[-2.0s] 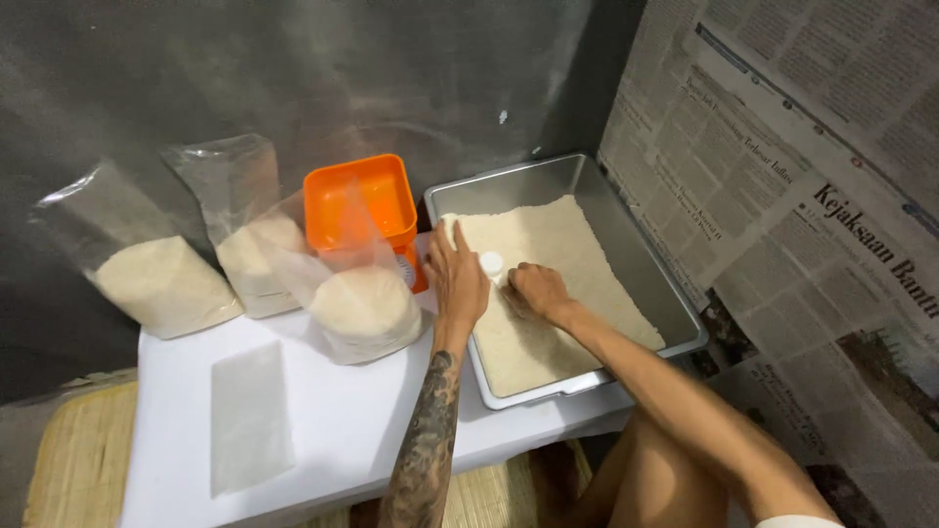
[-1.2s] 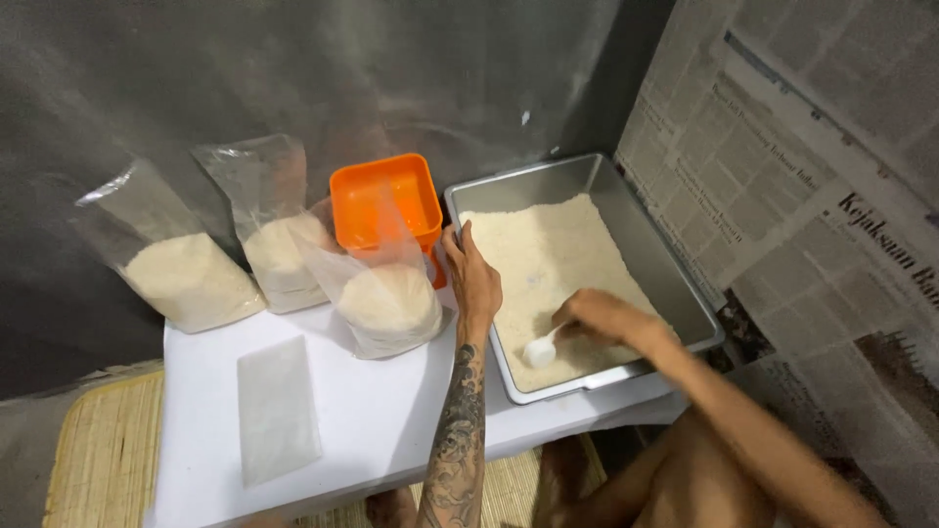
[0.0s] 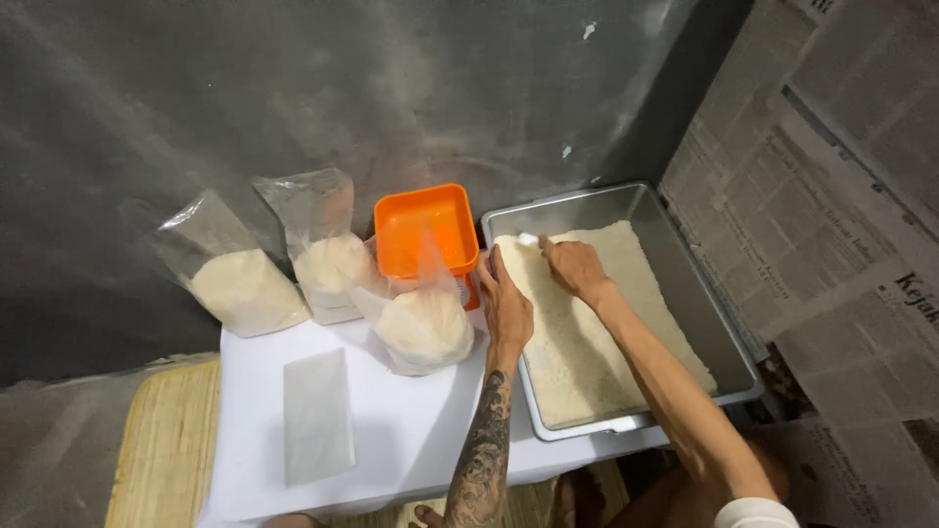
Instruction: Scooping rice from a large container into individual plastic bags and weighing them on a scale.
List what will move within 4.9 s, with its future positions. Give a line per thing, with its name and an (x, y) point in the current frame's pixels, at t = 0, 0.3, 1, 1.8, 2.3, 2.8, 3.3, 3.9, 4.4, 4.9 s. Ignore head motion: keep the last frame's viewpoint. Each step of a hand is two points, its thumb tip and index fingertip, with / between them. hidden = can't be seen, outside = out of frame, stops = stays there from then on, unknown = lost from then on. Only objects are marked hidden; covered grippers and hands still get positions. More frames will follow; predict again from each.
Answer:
white plastic scoop: (530, 241) (542, 291) (552, 285) (572, 235) (547, 299) (561, 266) (626, 256) (586, 288) (592, 280) (584, 278)
left hand: (514, 296)/(498, 246) (516, 294)/(498, 244) (519, 292)/(501, 242) (518, 295)/(501, 239) (517, 290)/(498, 238) (516, 292)/(498, 239) (516, 292)/(499, 242) (518, 290)/(503, 244) (520, 290)/(504, 250) (559, 310)/(540, 277)
right hand: (551, 255)/(545, 245) (562, 289)/(565, 289) (586, 292)/(573, 284) (594, 258)/(591, 247) (568, 305)/(563, 299) (578, 275)/(584, 282) (639, 269)/(648, 266) (596, 301)/(594, 295) (614, 285)/(618, 292) (611, 285)/(609, 297)

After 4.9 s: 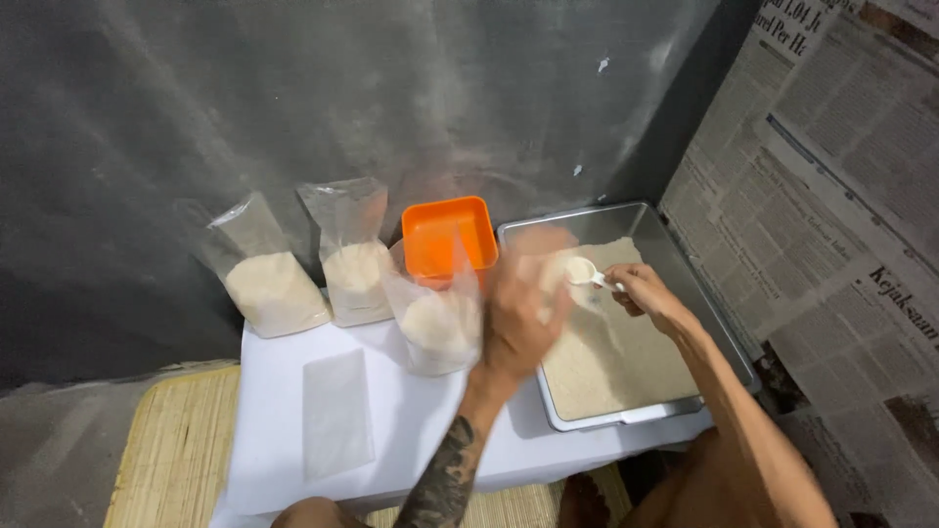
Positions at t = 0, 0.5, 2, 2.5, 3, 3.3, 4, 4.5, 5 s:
white plastic scoop: (587, 274) (526, 219) (632, 299) (587, 296) (585, 292) (582, 296) (570, 249) (444, 214) (420, 239)
left hand: (578, 275)/(562, 247) (435, 219)/(421, 187) (571, 299)/(553, 263) (539, 288)/(535, 267) (544, 277)/(535, 267) (543, 276)/(537, 273) (552, 285)/(542, 269) (390, 234)/(389, 224) (372, 246)/(375, 235)
right hand: (611, 280)/(609, 290) (552, 218)/(559, 236) (650, 311)/(655, 309) (600, 312)/(601, 308) (600, 296)/(599, 304) (602, 297)/(599, 306) (594, 256)/(585, 266) (477, 213)/(465, 226) (450, 248)/(463, 245)

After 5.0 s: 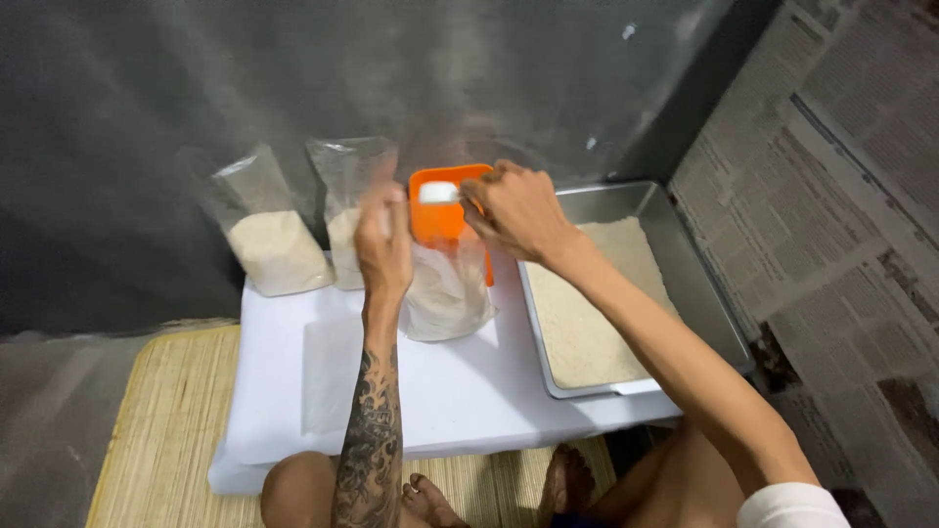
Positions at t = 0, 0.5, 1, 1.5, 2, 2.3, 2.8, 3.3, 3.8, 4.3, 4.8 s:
white plastic scoop: (442, 192) (636, 268) (618, 270) (606, 259) (599, 217) (539, 170) (444, 192) (464, 161) (572, 284) stops
left hand: (396, 193)/(397, 185) (604, 259)/(611, 244) (569, 260)/(553, 244) (567, 262)/(551, 246) (581, 255)/(572, 229) (498, 184)/(488, 165) (404, 201)/(410, 189) (395, 211)/(411, 197) (404, 285)/(400, 268) (437, 320)/(412, 302) (398, 322)/(411, 291)
right hand: (471, 203)/(483, 202) (648, 274)/(654, 274) (627, 286)/(627, 282) (621, 266)/(621, 274) (619, 223)/(610, 233) (563, 174)/(557, 190) (474, 201)/(472, 198) (506, 184)/(495, 168) (594, 291)/(587, 287) (510, 263)/(495, 267) (521, 311)/(484, 312)

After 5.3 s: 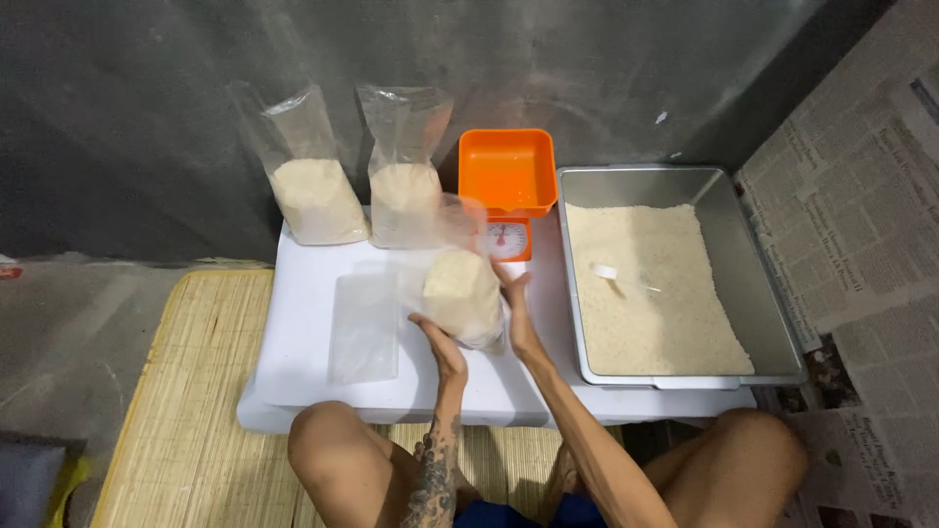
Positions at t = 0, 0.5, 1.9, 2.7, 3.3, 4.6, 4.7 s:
clear plastic bag of rice: (458, 285) (474, 271) (459, 284) (466, 298) (467, 281) (470, 275) (468, 273)
left hand: (428, 320)/(420, 306) (427, 303)/(438, 265) (483, 340)/(434, 274) (418, 304)/(443, 271) (413, 296)/(435, 263) (397, 300)/(422, 258) (415, 298)/(435, 265)
right hand: (536, 272)/(495, 252) (536, 270)/(509, 262) (469, 339)/(484, 280) (540, 283)/(490, 271) (535, 263)/(491, 249) (562, 265)/(512, 230) (543, 266)/(501, 243)

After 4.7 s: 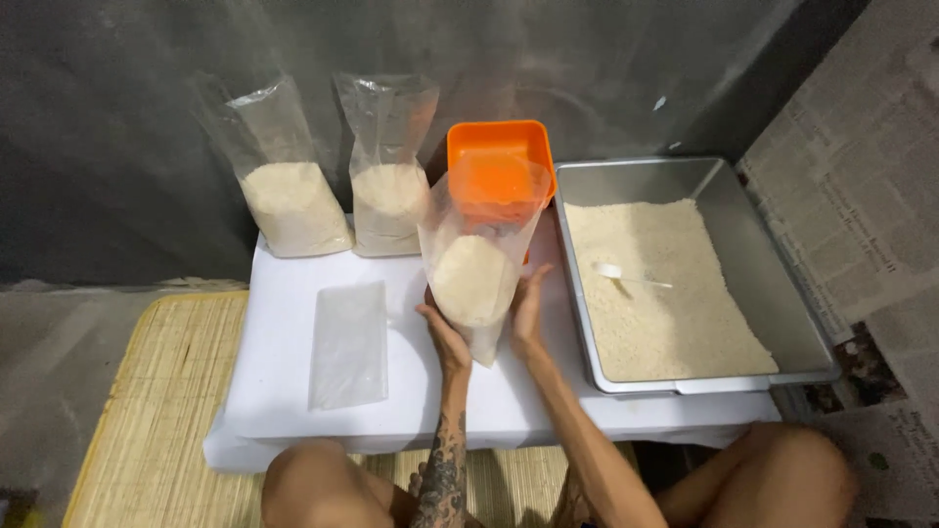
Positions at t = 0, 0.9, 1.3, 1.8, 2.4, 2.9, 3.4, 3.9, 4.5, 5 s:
clear plastic bag of rice: (475, 267) (481, 274) (479, 272) (471, 256) (470, 284) (513, 3) (510, 47) (500, 56) (499, 67) (500, 68)
left hand: (413, 304)/(434, 270) (409, 293)/(438, 264) (485, 347)/(444, 265) (480, 328)/(431, 259) (454, 371)/(429, 271) (503, 142)/outside (511, 145)/(453, 24) (508, 148)/(452, 37) (492, 149)/(456, 35) (502, 143)/(453, 46)
right hand: (556, 264)/(507, 243) (483, 356)/(512, 289) (475, 346)/(505, 280) (479, 323)/(506, 249) (451, 376)/(484, 295) (514, 142)/(543, 1) (505, 152)/(518, 60) (504, 150)/(512, 60) (517, 150)/(514, 63) (515, 146)/(525, 66)

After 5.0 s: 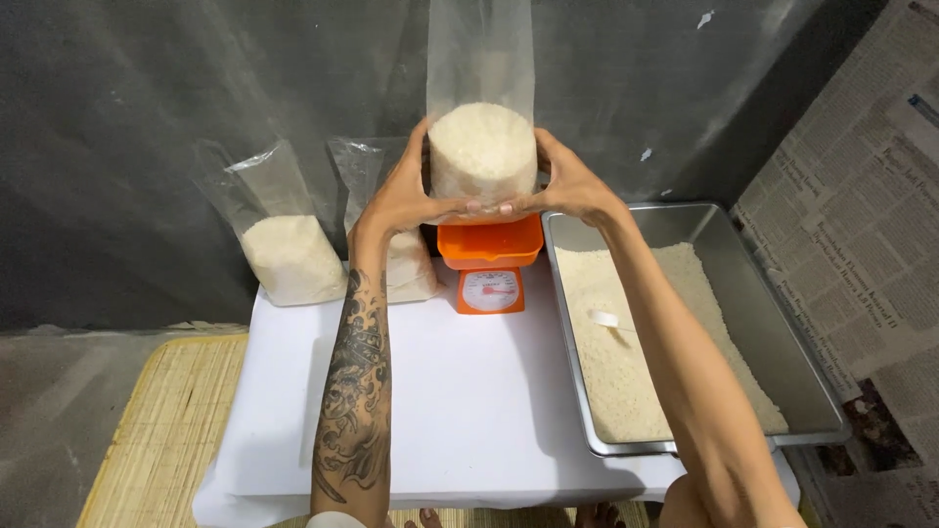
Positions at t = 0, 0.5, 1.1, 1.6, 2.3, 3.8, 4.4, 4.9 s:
clear plastic bag of rice: (481, 135) (480, 134) (481, 134) (479, 128) (465, 322) stops
left hand: (483, 207)/(436, 115) (482, 214)/(440, 128) (481, 217)/(447, 128) (452, 237)/(420, 99) (462, 404)/(432, 314) (407, 305)/(408, 301) (389, 292)/(377, 267) (619, 296)/(607, 283)
right hand: (497, 210)/(507, 131) (494, 221)/(501, 138) (491, 215)/(494, 137) (498, 239)/(496, 131) (477, 400)/(482, 322) (527, 295)/(527, 293) (538, 313)/(531, 283) (630, 344)/(628, 339)

